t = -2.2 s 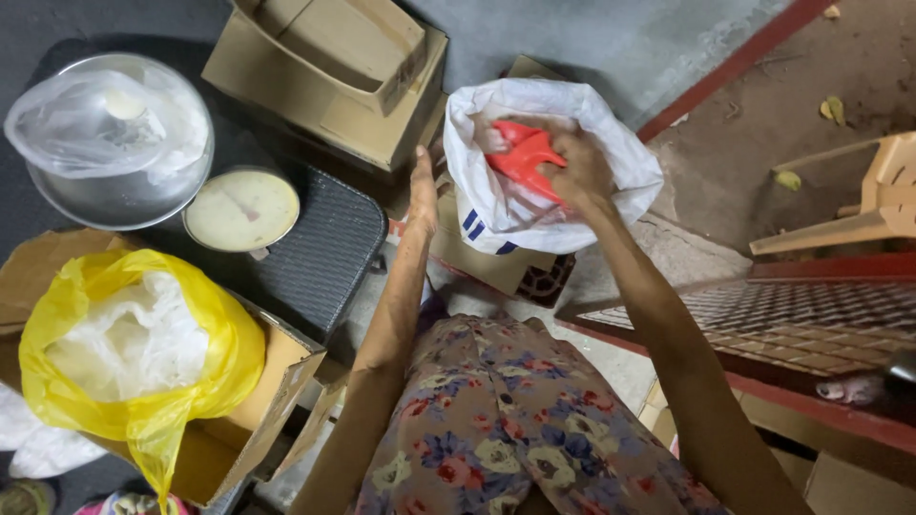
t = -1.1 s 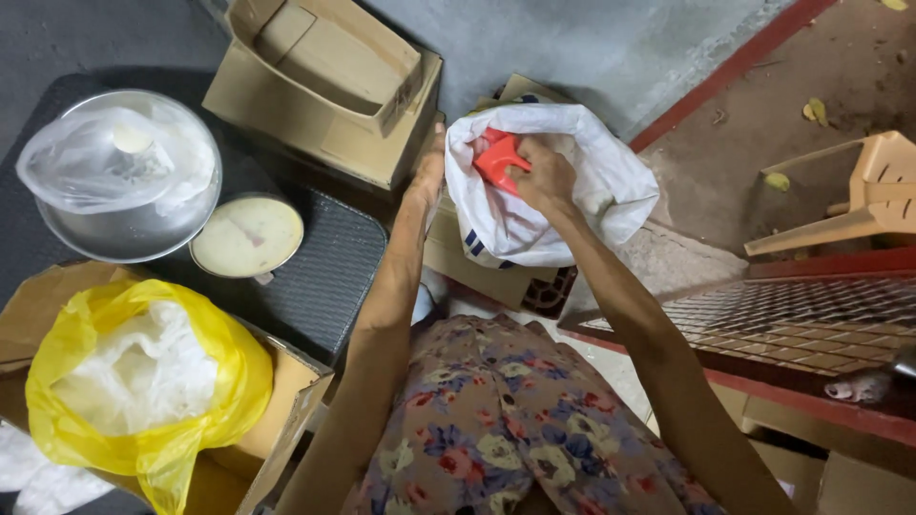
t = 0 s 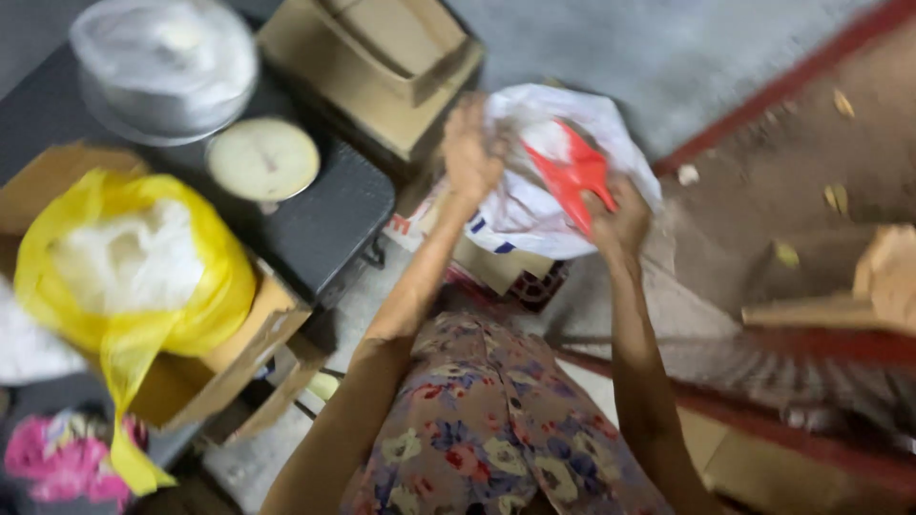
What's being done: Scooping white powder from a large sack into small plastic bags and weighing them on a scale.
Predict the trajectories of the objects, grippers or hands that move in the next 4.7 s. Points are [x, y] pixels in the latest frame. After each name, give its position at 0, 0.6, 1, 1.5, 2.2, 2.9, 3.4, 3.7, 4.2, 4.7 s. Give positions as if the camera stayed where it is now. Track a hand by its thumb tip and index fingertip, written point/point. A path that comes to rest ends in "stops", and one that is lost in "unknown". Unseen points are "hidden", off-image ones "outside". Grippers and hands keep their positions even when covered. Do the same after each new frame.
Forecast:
red plastic scoop: [572, 170] [543, 167] [422, 115] [245, 53] [160, 36] [115, 30] [141, 37] [130, 18] [150, 31] [274, 75]
small clear plastic bag of white powder: [169, 50] [169, 50] [169, 50] [188, 64] [93, 70] [87, 81] [81, 83] [85, 78] [72, 81] [35, 86]
left hand: [502, 137]/[483, 101] [459, 167]/[451, 123] [250, 111]/[217, 76] [137, 35]/[105, 23] outside outside outside outside/[108, 5] outside/[108, 0] outside
right hand: [586, 195]/[601, 185] [565, 189]/[581, 185] [452, 135]/[461, 125] [277, 70]/[286, 45] [186, 42]/[166, 10] [139, 28]/outside [167, 31]/[135, 10] [153, 27]/outside [171, 39]/outside [305, 81]/[299, 55]

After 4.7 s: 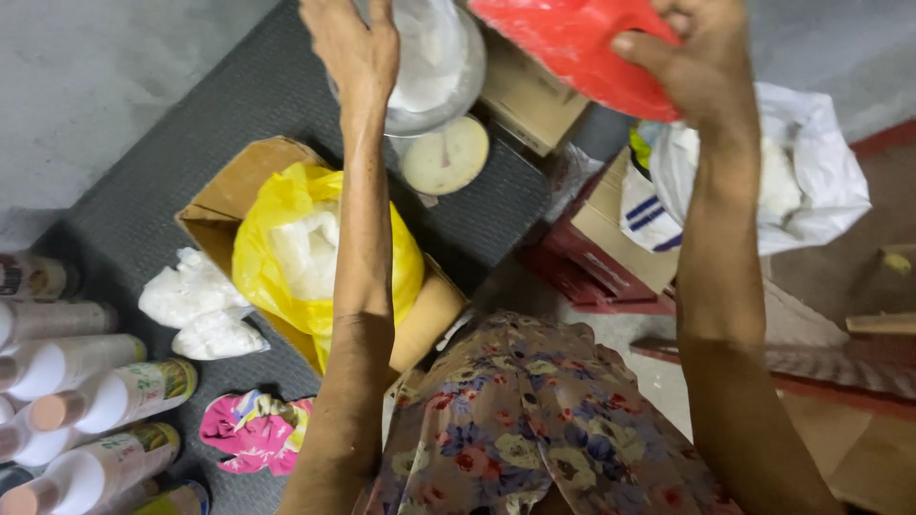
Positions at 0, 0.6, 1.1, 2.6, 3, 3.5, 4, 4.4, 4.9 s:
red plastic scoop: [590, 43] [799, 170] [735, 149] [733, 154] [755, 171] [768, 158] [711, 99] [529, 50] [402, 30]
small clear plastic bag of white powder: [426, 60] [426, 60] [426, 60] [426, 60] [426, 60] [426, 60] [426, 60] [377, 42] [359, 55]
left hand: outside [619, 121]/[593, 94] [658, 181]/[609, 147] [664, 151]/[640, 124] [700, 158]/[672, 123] [678, 165]/[665, 115] [563, 98]/[535, 61] [340, 27]/[283, 25] outside
right hand: [624, 46]/[631, 17] [834, 187]/[874, 165] [769, 157]/[771, 158] [759, 169]/[781, 156] [780, 191]/[799, 178] [788, 178]/[812, 173] [749, 123]/[765, 118] [563, 60]/[576, 47] [421, 35]/[426, 6]

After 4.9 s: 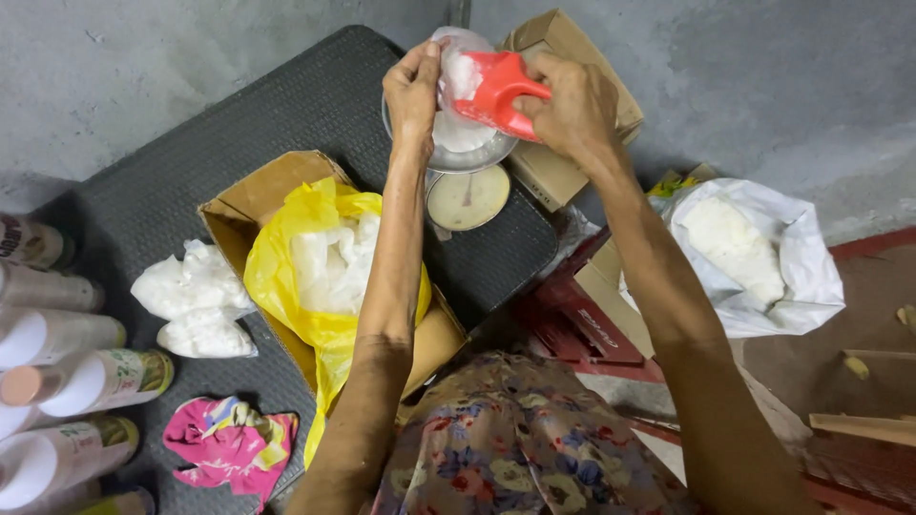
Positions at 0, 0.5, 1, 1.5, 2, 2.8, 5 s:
red plastic scoop: [497, 90] [513, 60] [506, 76] [618, 96] [898, 258] [747, 274] [747, 274]
small clear plastic bag of white powder: [459, 107] [466, 111] [469, 114] [471, 102] [517, 108] [517, 108] [408, 167]
left hand: [434, 47]/[447, 41] [434, 46]/[450, 48] [423, 45]/[442, 43] [405, 57]/[378, 36] [633, 132]/[625, 127] [781, 224]/[766, 212] [423, 57]/[415, 62]
right hand: [521, 101]/[532, 77] [529, 63]/[536, 31] [523, 87]/[528, 61] [640, 98]/[662, 65] outside [908, 258]/[905, 214] [427, 189]/[424, 99]

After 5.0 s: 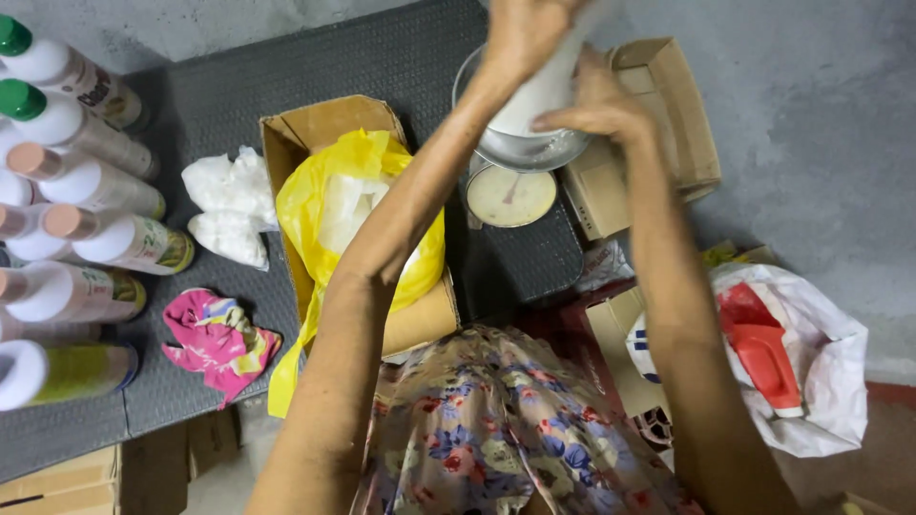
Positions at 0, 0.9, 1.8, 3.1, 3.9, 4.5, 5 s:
small clear plastic bag of white powder: [535, 94] [550, 129] [560, 127] [554, 121] [548, 133] [527, 127] [566, 185]
left hand: outside [550, 125]/[552, 116] [557, 113]/[555, 116] [530, 149]/[534, 97] [561, 147]/[569, 120] [528, 104]/[537, 93] [593, 127]/[589, 119]
right hand: [537, 127]/[569, 43] [656, 2]/[651, 7] [664, 76]/[687, 34] [585, 94]/[578, 80] [620, 110]/[617, 108] [610, 181]/[600, 190] [581, 115]/[559, 119]

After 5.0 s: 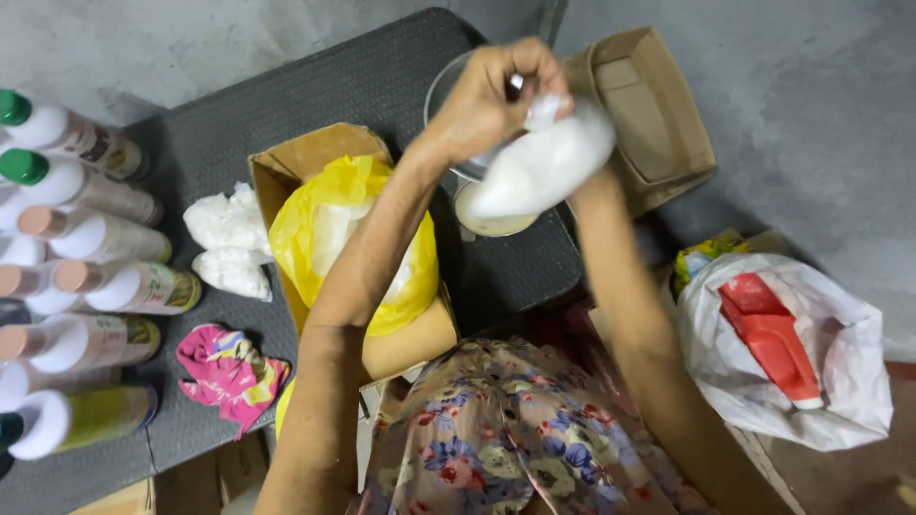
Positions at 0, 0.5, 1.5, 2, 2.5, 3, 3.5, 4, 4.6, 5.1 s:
small clear plastic bag of white powder: [541, 164] [509, 126] [487, 123] [499, 136] [495, 145] [501, 150] [511, 146] [429, 203] [253, 317] [179, 257]
left hand: [562, 104]/[557, 96] [484, 107]/[494, 94] [487, 128]/[488, 121] [496, 128]/[499, 126] [494, 130]/[501, 122] [485, 132]/[491, 127] [508, 145]/[496, 132] [422, 170]/[411, 155] [236, 292]/[224, 287] [215, 258]/[198, 242]
right hand: [552, 95]/[532, 103] [559, 70]/[559, 40] [496, 138]/[494, 122] [511, 124]/[508, 116] [504, 130]/[507, 124] [501, 133]/[504, 131] [516, 120]/[520, 117] [417, 179]/[417, 158] [243, 293]/[245, 284] [226, 278]/[211, 254]

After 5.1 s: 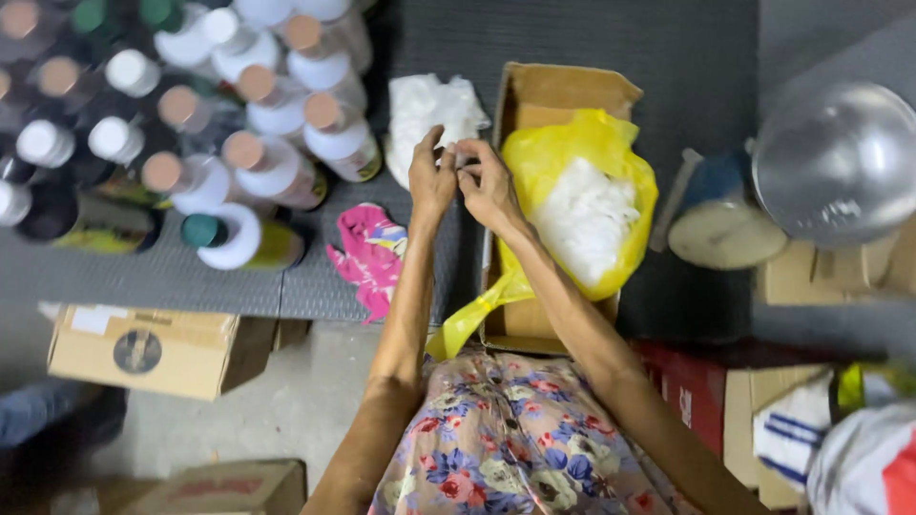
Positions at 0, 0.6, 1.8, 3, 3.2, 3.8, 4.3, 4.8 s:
empty clear plastic bag: hidden hidden hidden [593, 162] [578, 158] [570, 171] [675, 241] [760, 394]
left hand: [455, 148]/[442, 125] [614, 205]/[655, 196] [599, 200]/[621, 185] [570, 105]/[568, 102] [547, 102]/[550, 100] [526, 110]/[542, 116] [627, 167]/[634, 179] [747, 343]/[734, 341]
right hand: [462, 173]/[462, 144] [641, 208]/[653, 165] [632, 268]/[632, 249] [633, 188]/[643, 174] [623, 172]/[638, 158] [646, 170]/[634, 166] [767, 276]/[742, 255] [835, 453]/[817, 430]

